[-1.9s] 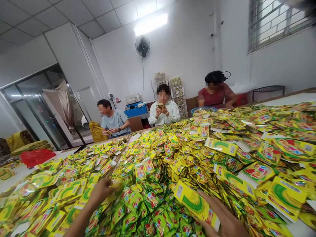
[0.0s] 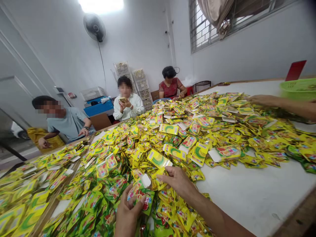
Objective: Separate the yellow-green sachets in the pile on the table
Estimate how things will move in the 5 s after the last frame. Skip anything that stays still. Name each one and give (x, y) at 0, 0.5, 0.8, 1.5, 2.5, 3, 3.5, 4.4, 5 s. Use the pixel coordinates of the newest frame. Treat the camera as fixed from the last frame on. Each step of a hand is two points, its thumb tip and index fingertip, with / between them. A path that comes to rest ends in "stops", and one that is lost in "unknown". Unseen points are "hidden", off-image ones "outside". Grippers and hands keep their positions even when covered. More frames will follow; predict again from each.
yellow-green carton: (139, 192) (137, 188) (137, 189) (145, 209) (143, 207) hidden hidden hidden hidden
yellow-green carton: (159, 159) (159, 159) (159, 159) (159, 159) (159, 159) (156, 159) (136, 180) (129, 214) (118, 208)
yellow sachet: (159, 178) (147, 195) (149, 186) (157, 183) hidden hidden hidden hidden hidden
left hand: (146, 195)/(136, 187) (142, 192)/(134, 192) (137, 187)/(131, 182) (148, 202)/(147, 202) (143, 198)/(143, 195) unknown
right hand: (157, 177)/(164, 182) (144, 193)/(146, 192) (149, 184)/(149, 185) (156, 192)/(155, 189) (153, 191)/(150, 192) (158, 172)/(158, 172) (152, 179)/(147, 178) (155, 193)/(146, 195) (155, 201)/(152, 204)

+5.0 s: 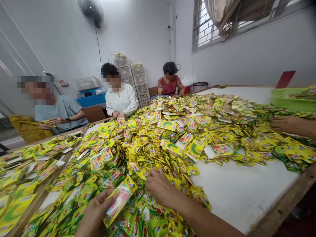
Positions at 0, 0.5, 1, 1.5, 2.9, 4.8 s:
yellow-green carton: (120, 199) (128, 195) (130, 197) (132, 198) (132, 206) hidden
green sachet: hidden (144, 191) (139, 197) hidden (143, 188) hidden
left hand: (123, 193)/(120, 192) (137, 192)/(132, 191) (138, 190)/(137, 195) (132, 204)/(126, 187) (135, 193)/(133, 193) unknown
right hand: (152, 194)/(149, 197) (145, 181)/(145, 182) (139, 187)/(140, 188) (149, 177)/(152, 179) (141, 181)/(150, 191) (145, 161)/(140, 164)

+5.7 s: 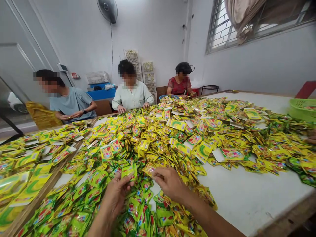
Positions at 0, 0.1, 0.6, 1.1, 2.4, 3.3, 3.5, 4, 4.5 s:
yellow-green carton: (180, 146) (180, 146) (180, 146) (180, 146) (180, 146) (182, 146) (179, 144) (156, 176) (148, 181)
green sachet: (128, 172) (131, 173) (128, 176) (144, 183) (146, 171) hidden hidden hidden hidden
yellow sachet: hidden hidden hidden (177, 176) (155, 171) (202, 143) (197, 142) (178, 152) (168, 157)
left hand: (130, 174)/(126, 171) (132, 176)/(127, 172) (136, 177)/(126, 170) (150, 184)/(144, 185) (152, 175)/(144, 171) (176, 143)/(169, 146) (172, 141)/(170, 145) (165, 177)/(160, 158) (153, 178)/(150, 180)
right hand: (155, 178)/(152, 181) (154, 182)/(154, 188) (154, 176)/(157, 178) (181, 181)/(181, 179) (151, 173)/(153, 174) (200, 141)/(197, 143) (196, 141)/(193, 144) (178, 150)/(178, 148) (170, 155)/(167, 152)

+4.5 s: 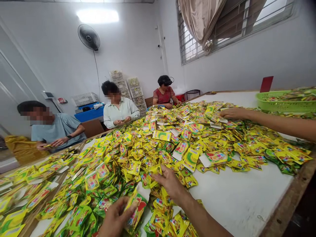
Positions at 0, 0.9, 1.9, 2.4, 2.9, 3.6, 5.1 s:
yellow-green carton: (136, 207) (136, 218) (132, 214) hidden hidden hidden hidden
yellow sachet: (151, 176) (143, 195) hidden hidden hidden hidden hidden
yellow and green sachets: hidden hidden hidden hidden hidden (148, 198) (157, 185)
left hand: (138, 204)/(136, 207) (137, 207)/(137, 206) (139, 212)/(139, 206) unknown
right hand: (152, 174)/(150, 170) (146, 198)/(149, 200) (136, 210)/(134, 202) (199, 190)/(182, 174) (174, 161)/(174, 157) (148, 197)/(149, 191) (155, 182)/(157, 178)

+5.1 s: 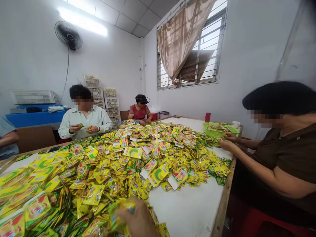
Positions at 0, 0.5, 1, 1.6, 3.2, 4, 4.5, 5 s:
yellow-green carton: (159, 175) (153, 177) outside outside outside hidden hidden hidden
yellow and green sachets: (121, 213) hidden hidden (104, 227) hidden hidden hidden hidden
right hand: (120, 209)/(122, 203) (156, 172)/(156, 172) outside (100, 235)/(104, 225) outside/(95, 221) unknown

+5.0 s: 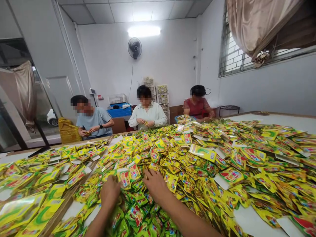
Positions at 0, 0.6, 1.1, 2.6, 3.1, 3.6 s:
yellow-green carton: (124, 178) (124, 173) outside outside outside outside
green and yellow sachets: hidden (174, 223) (186, 225) (175, 226) (173, 232) (172, 234)
left hand: (120, 180)/(117, 180) (127, 175)/(124, 179) outside outside/(159, 236) outside/(156, 236) outside
right hand: (150, 187)/(144, 182) (178, 224)/(179, 223) (186, 218)/(184, 212) (180, 222)/(179, 225) (187, 223)/(186, 214) (189, 226)/(190, 228)

